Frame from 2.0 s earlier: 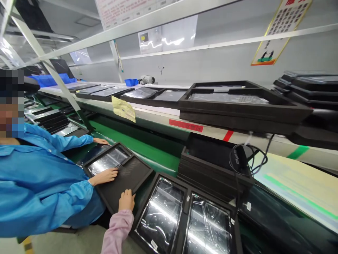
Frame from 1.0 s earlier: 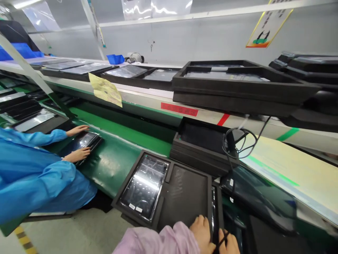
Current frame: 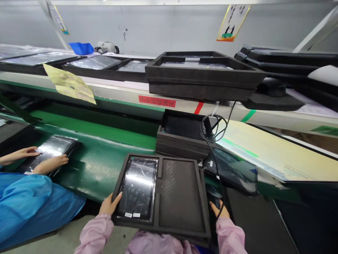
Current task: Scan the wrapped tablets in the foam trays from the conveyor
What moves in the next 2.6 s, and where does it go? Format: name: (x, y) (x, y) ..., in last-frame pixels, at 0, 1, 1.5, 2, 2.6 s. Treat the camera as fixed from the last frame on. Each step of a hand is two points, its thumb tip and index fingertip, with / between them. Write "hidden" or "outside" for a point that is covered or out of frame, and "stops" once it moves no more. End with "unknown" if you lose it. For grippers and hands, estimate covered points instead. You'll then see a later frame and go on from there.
black foam tray with one wrapped tablet: (160, 194) (160, 189) (165, 183) (160, 196) (158, 196)
right hand: (210, 201)/(213, 200) (205, 215)/(207, 205) (212, 225)/(212, 216) (217, 218)/(214, 216) (202, 208)/(204, 202)

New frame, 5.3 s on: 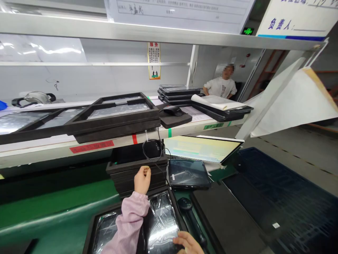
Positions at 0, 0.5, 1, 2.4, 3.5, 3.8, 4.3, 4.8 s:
left hand: (150, 169)/(149, 166) (146, 164)/(137, 162) (150, 166)/(139, 163) (149, 166)/(139, 162) (150, 228)/(151, 211) (149, 232)/(151, 216) (147, 231)/(150, 218) (114, 253)/(112, 245)

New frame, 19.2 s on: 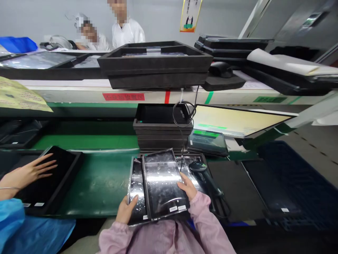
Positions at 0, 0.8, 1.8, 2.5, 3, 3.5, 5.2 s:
plastic-wrapped black tablet: (165, 183) (175, 184) hidden (174, 188) (173, 185) (175, 187) (162, 181)
left hand: (136, 195)/(136, 195) (129, 197)/(125, 197) (126, 198)/(123, 196) unknown
right hand: (180, 182)/(178, 172) (185, 184)/(184, 174) unknown

